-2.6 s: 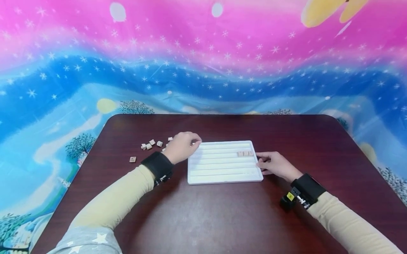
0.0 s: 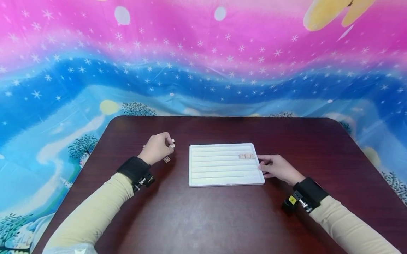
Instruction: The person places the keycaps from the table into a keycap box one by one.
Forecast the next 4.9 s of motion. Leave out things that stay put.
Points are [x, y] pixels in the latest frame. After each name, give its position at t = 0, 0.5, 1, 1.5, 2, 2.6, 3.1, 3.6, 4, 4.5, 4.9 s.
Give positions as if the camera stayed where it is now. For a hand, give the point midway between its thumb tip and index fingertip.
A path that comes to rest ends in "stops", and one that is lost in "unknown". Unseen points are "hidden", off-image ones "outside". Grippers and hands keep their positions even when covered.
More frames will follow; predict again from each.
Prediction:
square beige keycap: [172, 145] [181, 145] [196, 142] [212, 140] [229, 141] [235, 149] [237, 156] stops
left hand: [174, 147] [185, 146] [199, 143] [216, 142] [234, 142] [240, 150] [239, 157] stops

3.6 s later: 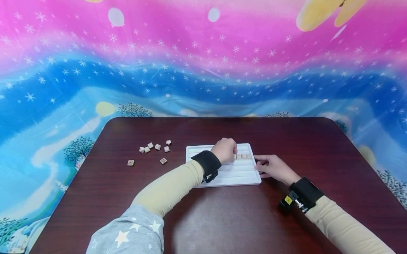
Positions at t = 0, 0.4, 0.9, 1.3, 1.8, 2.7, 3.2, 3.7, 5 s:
left hand: [236, 157] [237, 157] [236, 156] [237, 156] [237, 156] [238, 155] [231, 138] [201, 139] [168, 160]

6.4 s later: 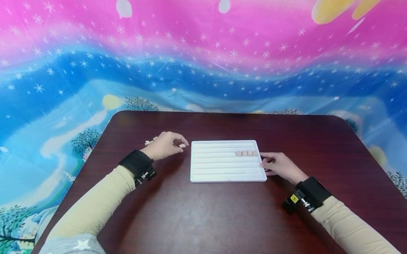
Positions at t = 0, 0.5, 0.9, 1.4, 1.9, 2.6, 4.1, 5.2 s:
square beige keycap: [182, 145] [186, 143] [188, 144] [196, 142] [199, 144] [206, 143] [229, 145] [234, 153]
left hand: [187, 149] [191, 145] [192, 147] [200, 143] [204, 146] [212, 145] [235, 148] [236, 154]

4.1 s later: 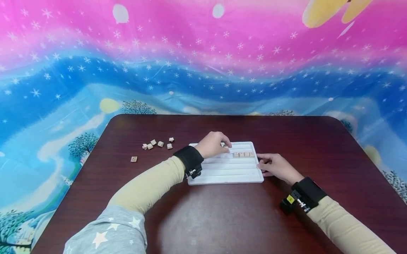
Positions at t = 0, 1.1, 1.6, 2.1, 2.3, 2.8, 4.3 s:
square beige keycap: [226, 147] [231, 154] stops
left hand: [232, 150] [233, 156] [232, 155] [233, 155] [234, 155] [235, 156] [181, 131]

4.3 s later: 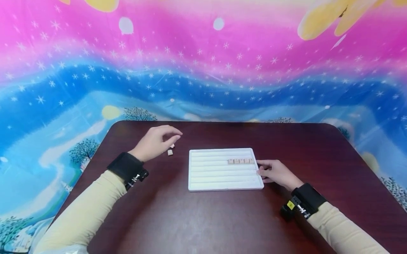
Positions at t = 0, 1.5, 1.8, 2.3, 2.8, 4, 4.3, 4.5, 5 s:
square beige keycap: hidden [137, 165] [138, 165] [147, 157] [162, 155] [186, 147] [191, 146] [195, 146] [203, 147]
left hand: [182, 137] [141, 166] [142, 165] [150, 160] [165, 156] [190, 148] [196, 149] [200, 148] [208, 150]

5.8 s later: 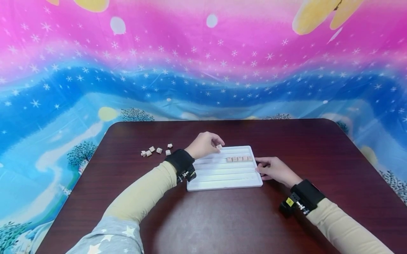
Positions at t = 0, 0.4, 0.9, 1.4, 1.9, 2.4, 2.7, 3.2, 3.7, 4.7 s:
square beige keycap: [219, 147] [222, 153] [222, 158] stops
left hand: [224, 149] [225, 156] [225, 160] [227, 161] [227, 161] [227, 161] [226, 155] [206, 137] [176, 136] [172, 150]

